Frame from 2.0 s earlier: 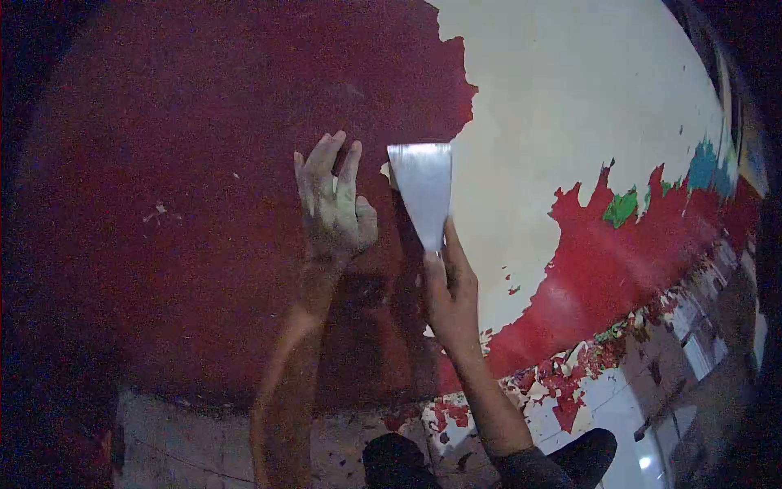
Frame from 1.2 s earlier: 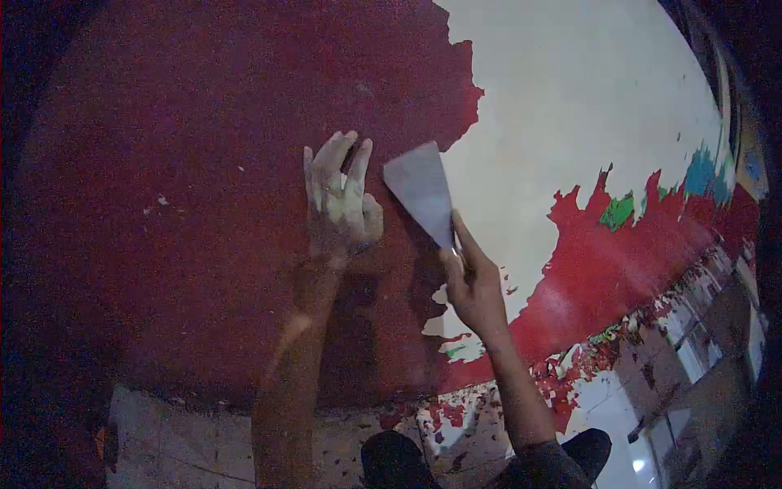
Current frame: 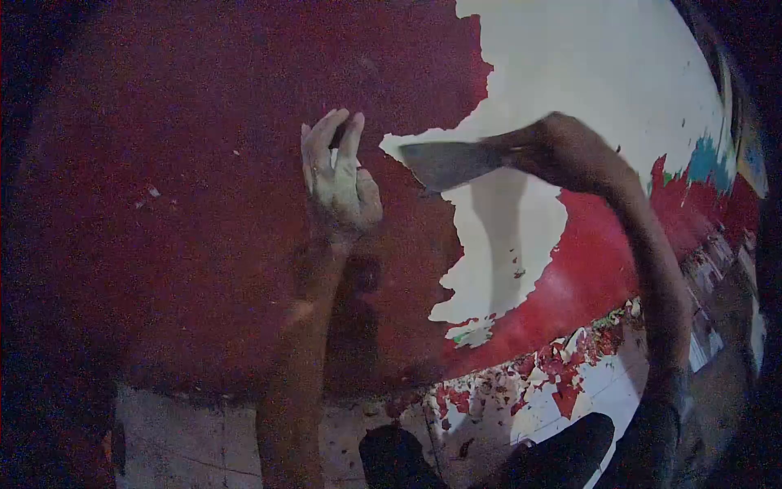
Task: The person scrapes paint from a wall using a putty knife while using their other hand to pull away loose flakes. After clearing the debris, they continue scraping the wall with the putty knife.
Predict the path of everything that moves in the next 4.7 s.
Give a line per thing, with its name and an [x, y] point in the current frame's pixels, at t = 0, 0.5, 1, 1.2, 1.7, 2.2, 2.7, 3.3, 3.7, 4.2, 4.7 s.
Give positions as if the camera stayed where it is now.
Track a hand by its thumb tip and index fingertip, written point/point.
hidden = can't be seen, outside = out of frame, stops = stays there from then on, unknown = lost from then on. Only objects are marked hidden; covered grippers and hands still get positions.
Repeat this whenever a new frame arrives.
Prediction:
metal putty knife: [470, 160] [487, 147] [478, 143] [443, 165] [413, 186] [424, 125] [446, 145] [448, 137] [447, 181] [463, 150] [479, 156]
left hand: [366, 160]/[354, 112] [363, 174]/[340, 114] [328, 219]/[306, 175] [324, 221]/[305, 180] [330, 218]/[307, 174] [336, 229]/[309, 187] [338, 232]/[311, 190] [339, 216]/[312, 174] stops
right hand: [518, 157]/[502, 142] [518, 145]/[506, 136] [528, 160]/[520, 143] [483, 190]/[470, 161] [467, 195]/[454, 174] [457, 151]/[447, 143] [482, 141]/[485, 138] [499, 104]/[483, 107] [492, 155]/[467, 151] [521, 132]/[488, 125] [539, 143]/[507, 130]

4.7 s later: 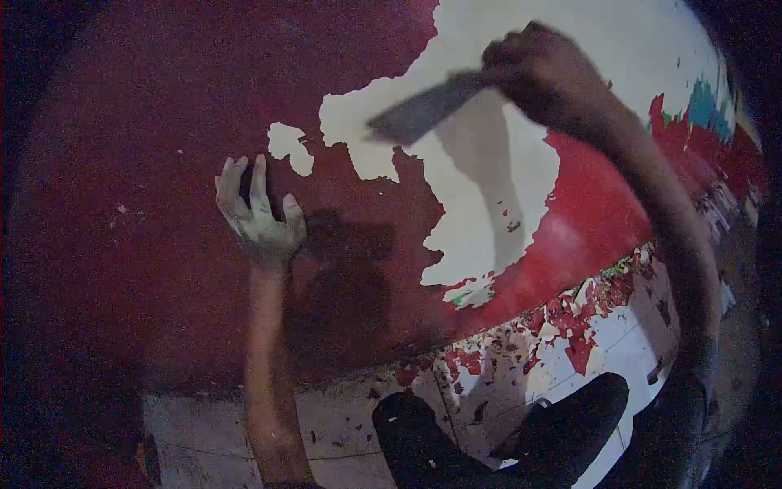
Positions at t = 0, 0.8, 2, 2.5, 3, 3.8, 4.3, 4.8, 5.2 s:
metal putty knife: [437, 101] [434, 179] [459, 124] [456, 165] [463, 171] [467, 152] [530, 164] [486, 199] [491, 153]
left hand: [289, 192]/[259, 155] [286, 192]/[260, 154] [350, 172]/[333, 127] [347, 175]/[333, 129] [348, 173]/[333, 129] [347, 171]/[332, 129] [351, 168]/[333, 124] [351, 171]/[331, 130] [344, 173]/[333, 128]
right hand: [507, 77]/[466, 66] [482, 153]/[466, 149] [517, 122]/[481, 106] [519, 155]/[490, 140] [528, 154]/[504, 136] [514, 174]/[500, 155] [556, 194]/[537, 167] [527, 219]/[508, 196] [534, 180]/[518, 149]

